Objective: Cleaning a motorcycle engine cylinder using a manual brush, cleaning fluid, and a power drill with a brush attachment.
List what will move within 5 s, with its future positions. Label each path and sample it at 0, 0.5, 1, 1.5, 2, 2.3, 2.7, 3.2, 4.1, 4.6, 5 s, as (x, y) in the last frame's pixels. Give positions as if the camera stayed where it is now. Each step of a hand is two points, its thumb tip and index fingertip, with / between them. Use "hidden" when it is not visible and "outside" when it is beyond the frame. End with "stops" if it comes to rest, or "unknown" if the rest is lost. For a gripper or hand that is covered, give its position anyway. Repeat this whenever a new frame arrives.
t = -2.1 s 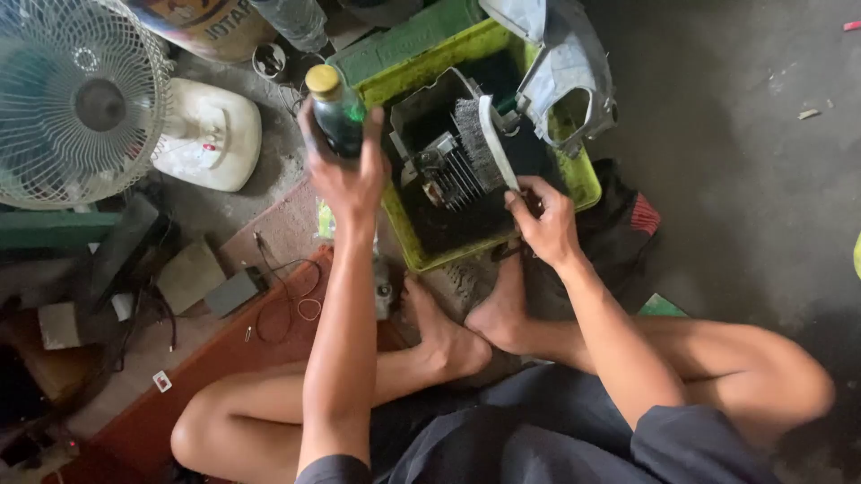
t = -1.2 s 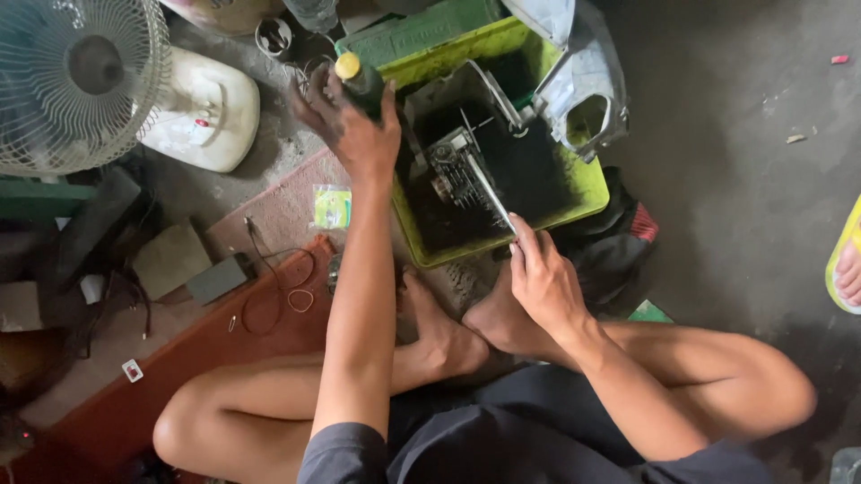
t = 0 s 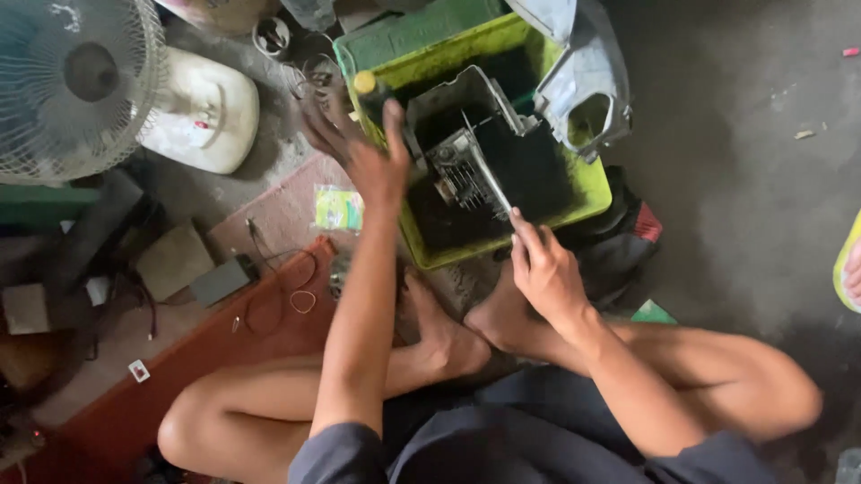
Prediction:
wire brush with red handle: (491, 184) (479, 169) (449, 135) (457, 158) (457, 161) (444, 116) (455, 140) (472, 141) (463, 107) (465, 109) (479, 180)
finned engine cylinder head: (460, 172) (452, 164) (435, 159) (437, 162) (437, 161) (436, 147) (440, 157) (443, 156) (446, 141) (452, 154) (447, 156)
left hand: (391, 102)/(330, 80) (466, 211)/(436, 122) (456, 198)/(418, 109) (453, 202)/(426, 111) (450, 205)/(420, 105) (448, 203)/(422, 111) (451, 203)/(425, 114) (455, 206)/(427, 113) (455, 197)/(427, 107) (459, 204)/(432, 117) (455, 202)/(428, 115)
right hand: (517, 239)/(511, 213) (512, 220)/(500, 191) (472, 200)/(467, 165) (478, 229)/(471, 191) (480, 231)/(470, 194) (463, 194)/(455, 158) (470, 207)/(460, 176) (489, 197)/(481, 170) (476, 173)/(474, 135) (480, 168)/(473, 138) (498, 241)/(491, 210)

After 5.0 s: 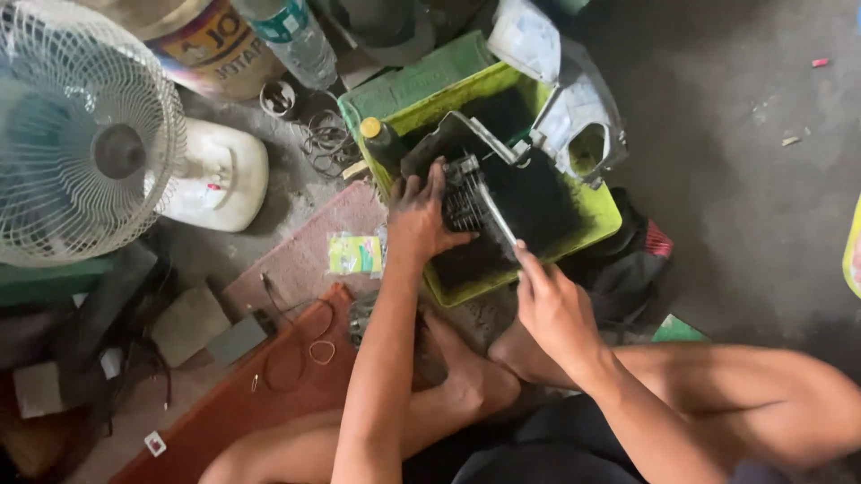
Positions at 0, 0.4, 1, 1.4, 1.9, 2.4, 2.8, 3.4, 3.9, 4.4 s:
wire brush with red handle: (498, 219) (474, 174) (474, 155) (453, 127) (463, 136) (469, 154) (454, 128) (497, 222) (508, 220) (488, 193)
right hand: (524, 277)/(514, 248) (501, 232)/(489, 201) (492, 204)/(484, 180) (472, 181)/(463, 153) (483, 187)/(478, 155) (490, 208)/(484, 177) (475, 195)/(466, 159) (518, 283)/(512, 251) (527, 295)/(522, 254) (509, 276)/(496, 224)

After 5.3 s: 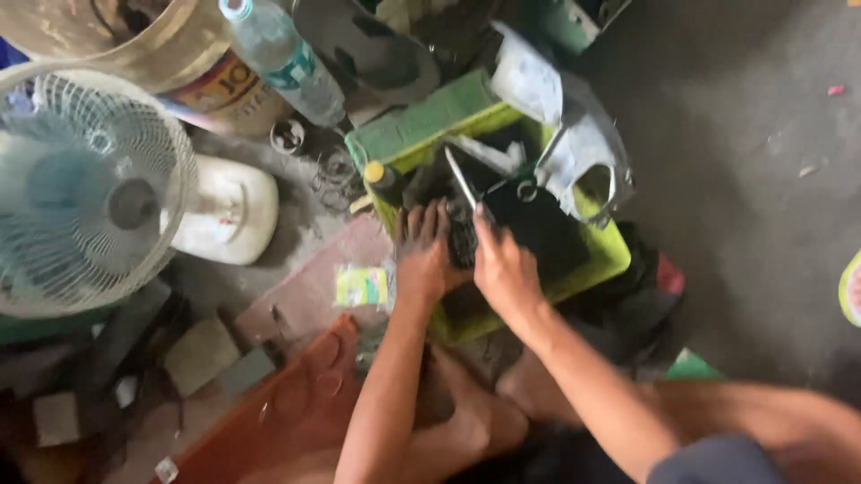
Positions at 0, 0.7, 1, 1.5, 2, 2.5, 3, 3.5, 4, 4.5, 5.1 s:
wire brush with red handle: (464, 181) (496, 258) (469, 185) (486, 203) (494, 237) (502, 250) (474, 207) (465, 194) (461, 188) (461, 186) (478, 221)
right hand: (483, 246)/(475, 210) (529, 333)/(518, 298) (489, 247)/(481, 210) (499, 257)/(493, 231) (512, 292)/(505, 269) (524, 308)/(516, 281) (489, 281)/(484, 243) (483, 256)/(473, 218) (485, 253)/(472, 217) (486, 248)/(475, 209) (497, 286)/(489, 254)

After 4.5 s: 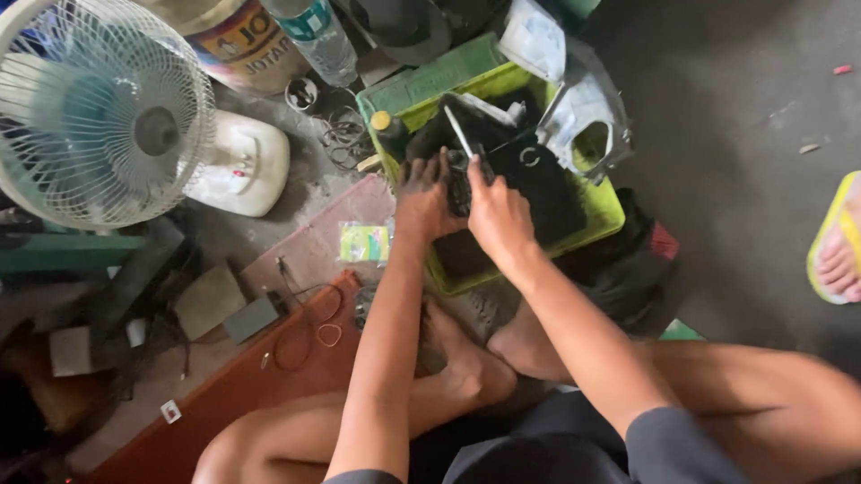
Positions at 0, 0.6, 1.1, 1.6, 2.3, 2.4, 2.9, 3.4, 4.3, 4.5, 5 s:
wire brush with red handle: (461, 138) (476, 173) (488, 174) (488, 159) (491, 193) (480, 162) (522, 220) (551, 211) (559, 218) (535, 206) (532, 214)
finned engine cylinder head: (459, 184) (460, 181) (466, 181) (469, 185) (470, 183) (466, 182) (466, 182) (472, 186) (481, 204) (479, 219) (458, 187)
left hand: (465, 225)/(442, 150) (471, 226)/(441, 146) (475, 224)/(443, 150) (474, 225)/(445, 147) (474, 224)/(446, 149) (475, 224)/(445, 148) (491, 230)/(480, 223) (494, 224)/(470, 225) (474, 191)/(461, 201) (471, 201)/(457, 211) (462, 202)/(459, 207)
right hand: (482, 201)/(474, 161) (491, 237)/(485, 205) (503, 235)/(509, 203) (506, 216)/(501, 181) (511, 268)/(504, 226) (494, 233)/(489, 192) (541, 273)/(539, 247) (556, 261)/(565, 238) (559, 268)/(569, 242) (549, 249)/(546, 222) (449, 175)/(454, 141)

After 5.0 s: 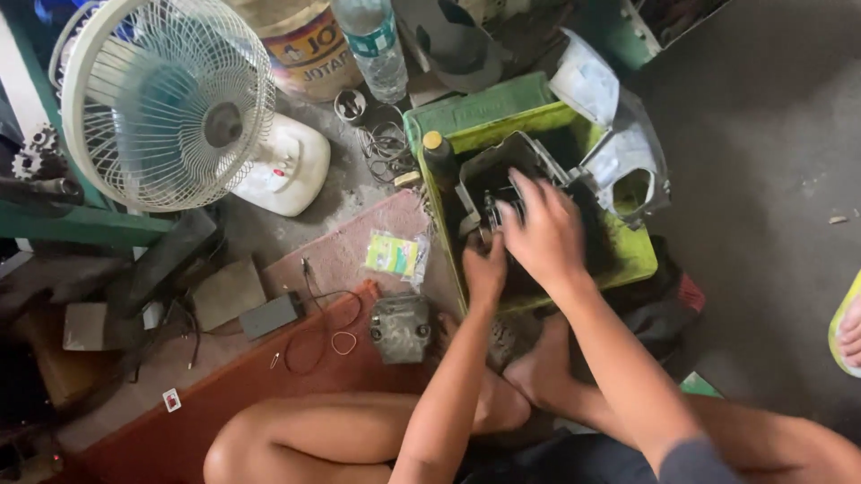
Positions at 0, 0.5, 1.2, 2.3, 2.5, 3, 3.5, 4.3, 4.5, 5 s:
green bottle with yellow cap: (440, 159) (459, 140) (580, 226) (581, 246) (576, 241) (578, 256) (583, 258) (575, 247) (575, 244) (583, 240)
finned engine cylinder head: (499, 215) (504, 236) (507, 224) (523, 229) (524, 225) (531, 224) (515, 229) (511, 233) (513, 231) (538, 230)
left hand: (502, 231)/(497, 235) (514, 232)/(494, 246) (545, 257)/(508, 232) (552, 260)/(512, 237) (551, 254)/(514, 241) (546, 246)/(519, 244) (518, 234)/(492, 235) (500, 226)/(483, 239) (496, 227)/(479, 236) (525, 236)/(520, 239)
right hand: (500, 204)/(512, 172) (439, 154)/(467, 126) (561, 253)/(585, 215) (578, 279)/(596, 231) (576, 275)/(593, 230) (577, 281)/(592, 241) (576, 286)/(600, 249) (573, 274)/(592, 238) (577, 274)/(595, 244) (580, 259)/(598, 230)

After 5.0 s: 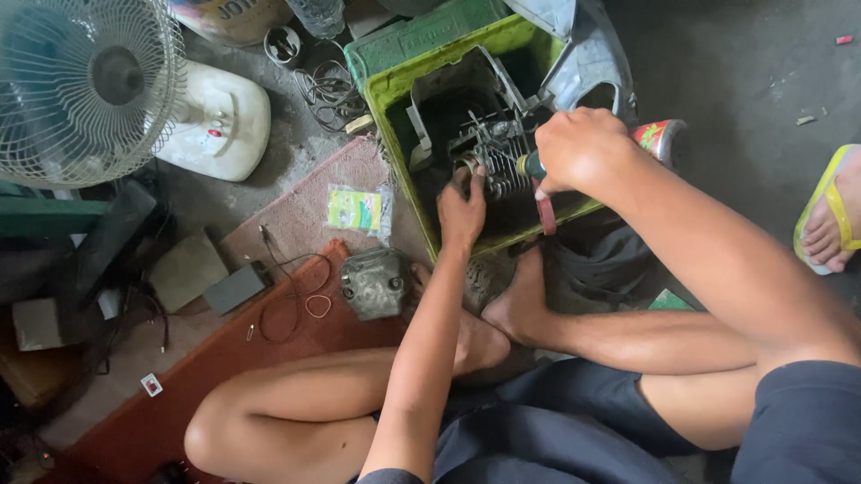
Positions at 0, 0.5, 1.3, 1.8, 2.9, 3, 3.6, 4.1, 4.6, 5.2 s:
green bottle with yellow cap: (541, 164) (543, 198) (539, 196) (540, 184) (579, 163) (609, 161) (591, 177) stops
wire brush with red handle: (537, 187) (537, 187) (537, 187) (537, 187) (537, 187) (537, 187) (537, 187) (524, 146) (491, 177) (490, 160)
finned engine cylinder head: (495, 160) (495, 158) (472, 165) (473, 165) (470, 165) (469, 166) (465, 168) (469, 175) (457, 142) (455, 141)
left hand: (481, 168)/(479, 173) (475, 168)/(468, 170) (463, 164)/(443, 181) (451, 165)/(439, 183) (475, 167)/(453, 179) (472, 169)/(448, 181) (452, 144)/(423, 176) (439, 163)/(433, 178) (433, 153)/(428, 160) (429, 150)/(435, 156)
right hand: (539, 185)/(555, 151) (542, 224)/(558, 188) (538, 221)/(554, 187) (539, 207)/(560, 179) (555, 186)/(573, 137) (564, 176)/(601, 126) (527, 207)/(527, 203) (527, 194)/(536, 176) (512, 249)/(508, 206) (499, 241)/(501, 186)

